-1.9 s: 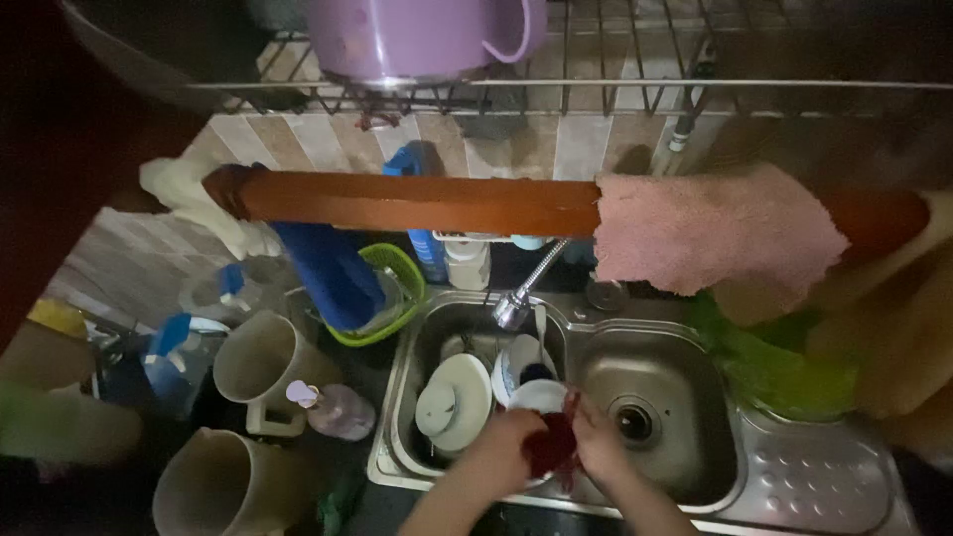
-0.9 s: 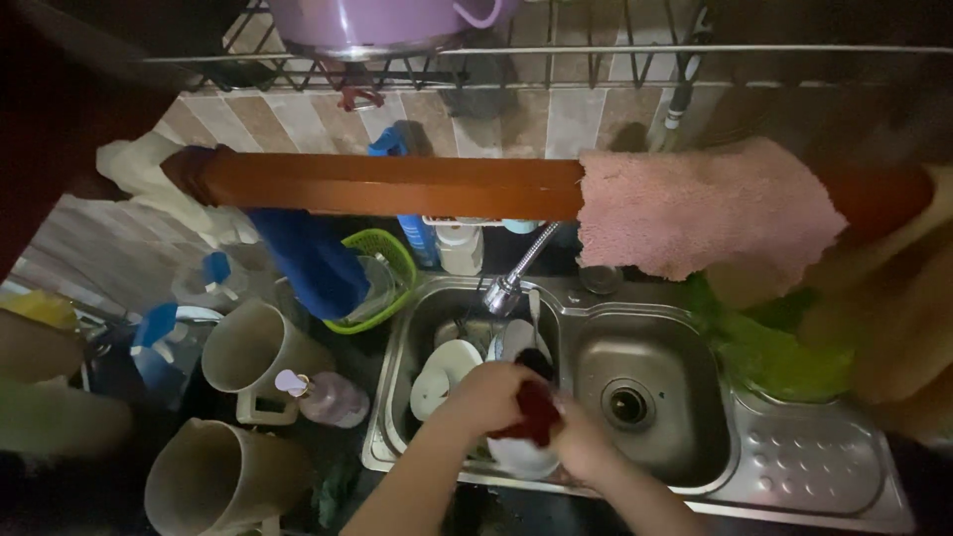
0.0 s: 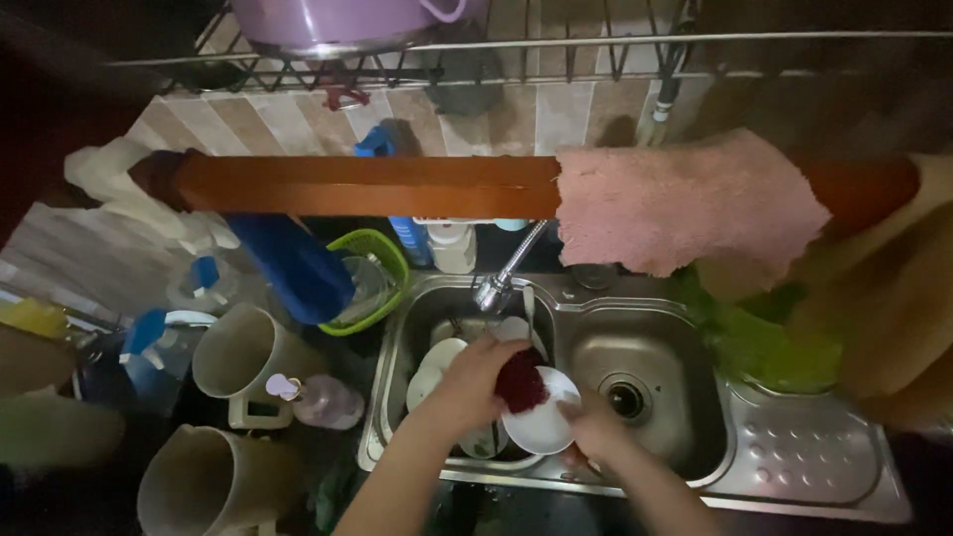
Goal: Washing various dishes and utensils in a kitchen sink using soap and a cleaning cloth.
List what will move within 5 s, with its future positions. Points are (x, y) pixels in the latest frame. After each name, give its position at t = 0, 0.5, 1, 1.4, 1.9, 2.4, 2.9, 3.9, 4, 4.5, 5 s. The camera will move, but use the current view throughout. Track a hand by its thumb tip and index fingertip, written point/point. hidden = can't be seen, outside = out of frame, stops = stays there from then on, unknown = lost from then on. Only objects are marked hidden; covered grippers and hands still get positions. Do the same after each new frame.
dark red cleaning cloth: (521, 381) (555, 411) (535, 374) (552, 408) (576, 402) (601, 394) (608, 412) (562, 402) (564, 398) (553, 398) (562, 426)
small white bowl with blue rim: (542, 414) (560, 363) (554, 359) (549, 440) (593, 360) (637, 369) (629, 425) (570, 356) (567, 356) (571, 384) (621, 411)
left hand: (516, 399)/(524, 350) (558, 384)/(559, 379) (559, 369)/(550, 353) (552, 401)/(546, 384) (593, 390)/(590, 378) (621, 393)/(617, 384) (609, 420)/(632, 363) (569, 391)/(577, 386) (565, 405)/(585, 406) (568, 392)/(572, 375) (568, 419)/(573, 418)
right hand: (561, 405)/(557, 403) (590, 373)/(600, 351) (580, 374)/(582, 341) (558, 427)/(557, 398) (619, 382)/(626, 354) (650, 385)/(663, 355) (635, 444)/(649, 422) (586, 405)/(602, 361) (575, 397)/(602, 363) (589, 404)/(597, 383) (620, 457)/(637, 449)

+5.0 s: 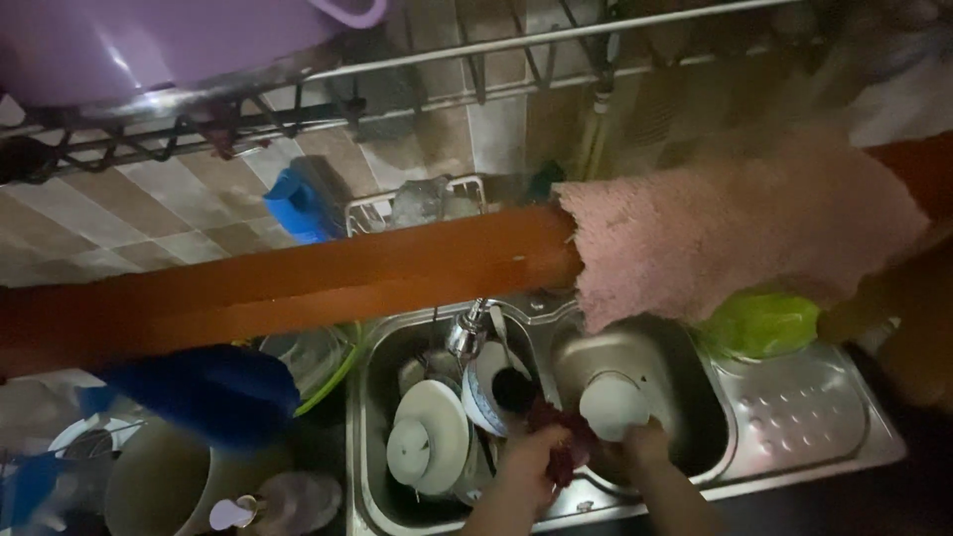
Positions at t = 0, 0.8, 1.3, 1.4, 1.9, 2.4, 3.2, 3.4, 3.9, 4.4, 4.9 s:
dark red cleaning cloth: (560, 441) (466, 469) (382, 463) (385, 464) (364, 429) (487, 447) (555, 437) (565, 421) (576, 425) (555, 431) (574, 446)
small white bowl with blue rim: (408, 450) (408, 450) (414, 449) (416, 456) (439, 463) (491, 441) (537, 475) (576, 403) (561, 468) (577, 432) (594, 433)
left hand: (565, 432)/(569, 428) (470, 461)/(467, 450) (394, 470)/(387, 452) (394, 471)/(382, 449) (360, 432)/(346, 411) (485, 428)/(461, 411) (545, 446)/(562, 417) (577, 417)/(573, 391) (568, 441)/(583, 416) (569, 411)/(558, 394) (587, 488)/(559, 381)
right hand: (617, 445)/(632, 432) (532, 462)/(531, 445) (430, 467)/(431, 456) (420, 476)/(435, 454) (440, 472)/(424, 476) (502, 443)/(504, 408) (568, 451)/(572, 406) (601, 408)/(602, 373) (581, 430)/(569, 408) (603, 437)/(602, 395) (592, 451)/(599, 425)

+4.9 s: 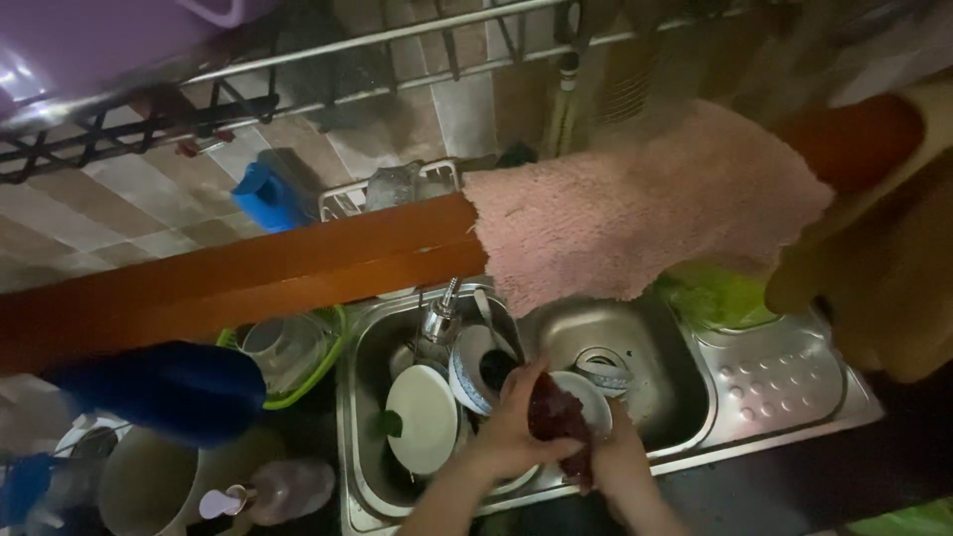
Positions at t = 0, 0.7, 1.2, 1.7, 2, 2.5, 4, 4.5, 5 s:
dark red cleaning cloth: (560, 421) (568, 406) (574, 428) (531, 420) (497, 432) (486, 431) (529, 432) (514, 384) (547, 397)
small white bowl with blue rim: (579, 408) (577, 394) (575, 463) (593, 413) (592, 422) (584, 419) stops
black ladle: (499, 371) (499, 371) (499, 371) (499, 371) (499, 371) (499, 371) (545, 424) (527, 407) (525, 368)
left hand: (573, 461)/(545, 359) (564, 399)/(562, 385) (576, 430)/(583, 405) (531, 418)/(530, 404) (492, 411)/(494, 401) (475, 413)/(481, 402) (516, 425)/(530, 413) (500, 361)/(496, 353) (531, 372)/(531, 369)
right hand: (578, 426)/(586, 400) (595, 404)/(592, 367) (577, 413)/(566, 410) (618, 411)/(620, 403) (611, 421)/(614, 412) (547, 409)/(557, 395) (574, 435)/(589, 437) (562, 436)/(554, 447) (567, 428)/(559, 433)

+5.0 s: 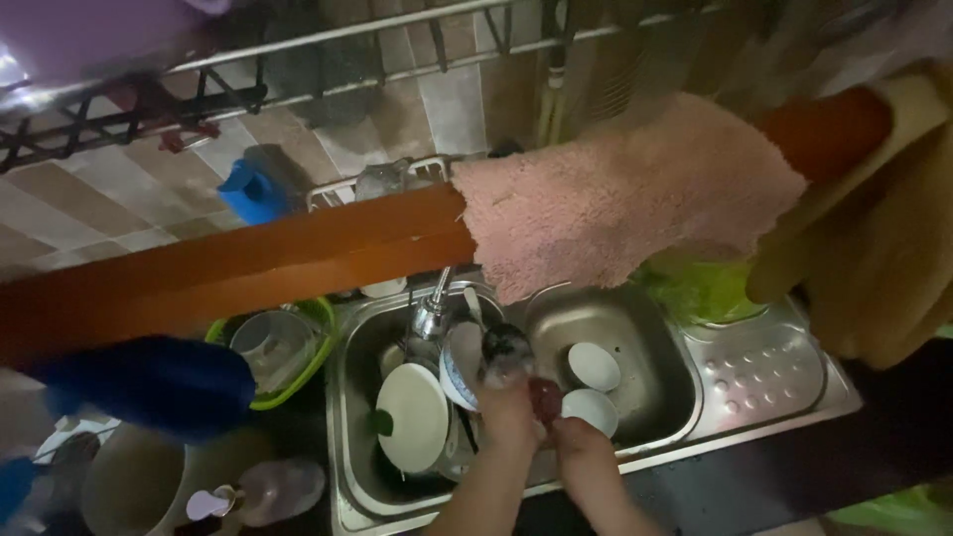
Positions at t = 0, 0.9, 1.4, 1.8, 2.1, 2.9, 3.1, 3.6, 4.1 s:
dark red cleaning cloth: (539, 396) (512, 416) (492, 424) (482, 426) (470, 440) (442, 422) (450, 409) (478, 430) (480, 397)
black ladle: (517, 368) (565, 371) (557, 382) (536, 356) stops
metal ladle: (475, 313) (475, 313) (475, 313) (475, 313) (451, 363) (450, 387) (457, 429) (458, 424) (474, 413)
left hand: (523, 372)/(523, 368) (490, 401)/(498, 398) (473, 405)/(474, 396) (460, 411)/(467, 397) (455, 422)/(461, 408) (429, 415)/(429, 400) (434, 399)/(431, 380) (480, 412)/(475, 401) (480, 411)/(489, 389)
right hand: (559, 426)/(551, 431) (576, 421)/(570, 405) (582, 430)/(571, 400) (520, 379)/(511, 366) (493, 366)/(465, 344) (517, 404)/(517, 414) (515, 430)/(514, 439) (541, 451)/(544, 463) (547, 450)/(544, 445)

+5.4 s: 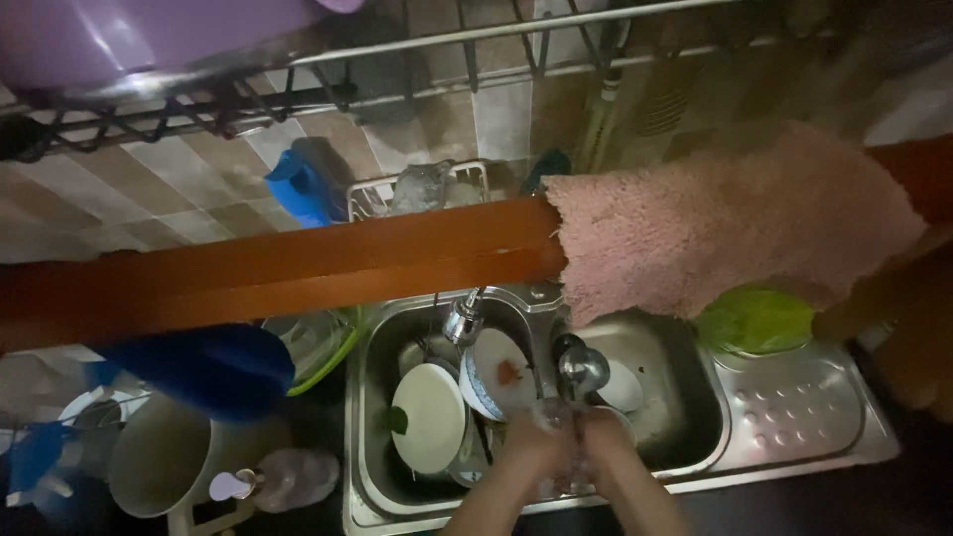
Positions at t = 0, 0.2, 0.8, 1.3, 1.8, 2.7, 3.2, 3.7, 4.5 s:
dark red cleaning cloth: (560, 444) (566, 446) (537, 429) (570, 405) (527, 439) (473, 442) (430, 434) (426, 425) (522, 394)
metal ladle: (581, 383) (608, 380) (558, 443) (593, 412) (620, 397) (612, 388) stops
large white bowl with blue rim: (497, 374) (497, 374) (497, 374) (497, 374) (497, 374) (492, 381) (489, 397) (508, 442) (527, 452)
left hand: (573, 427)/(572, 430) (578, 442)/(574, 436) (548, 405)/(536, 387) (558, 409)/(564, 389) (536, 424)/(531, 412) (472, 422)/(465, 417) (429, 417)/(424, 405) (400, 405)/(430, 379) (542, 438)/(527, 373)
right hand: (568, 410)/(557, 419) (587, 399)/(582, 396) (549, 446)/(543, 457) (599, 450)/(594, 427) (616, 412)/(613, 417) (508, 408)/(491, 412) (509, 427)/(490, 425) (540, 466)/(521, 437) (574, 413)/(554, 408)

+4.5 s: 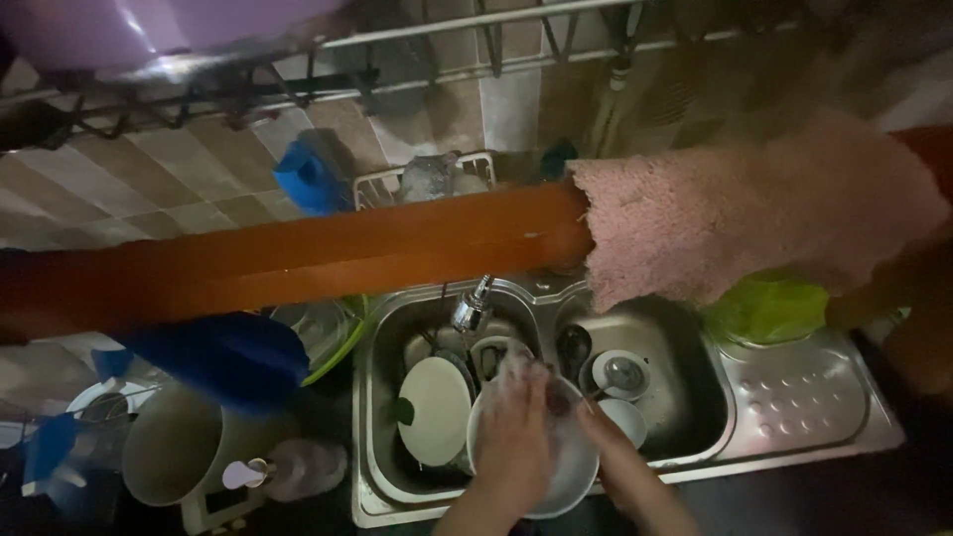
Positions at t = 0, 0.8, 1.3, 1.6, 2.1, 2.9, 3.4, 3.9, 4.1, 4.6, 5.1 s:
dark red cleaning cloth: (530, 387) (543, 393) (583, 434) (583, 428) (564, 406) (612, 444) (594, 382) (530, 450) (534, 446) (519, 405) (577, 404)
large white bowl with blue rim: (536, 444) (536, 438) (543, 441) (575, 418) (577, 419) (595, 382) (587, 405) (577, 401) (596, 395) (602, 402) (594, 414)
left hand: (550, 430)/(535, 366) (555, 416)/(560, 406) (573, 426)/(578, 398) (578, 465)/(586, 427) (554, 449)/(562, 419) (647, 471)/(634, 466) (621, 425)/(598, 368) (536, 394)/(563, 385) (519, 403)/(543, 393) (505, 367)/(524, 373) (577, 406)/(571, 403)
right hand: (581, 406)/(560, 401) (594, 401)/(580, 409) (608, 406)/(584, 409) (637, 383)/(603, 387) (638, 395)/(611, 384) (629, 442)/(628, 444) (624, 440)/(608, 449) (598, 431)/(575, 427) (601, 420)/(589, 409) (613, 434)/(600, 424) (636, 445)/(636, 413)

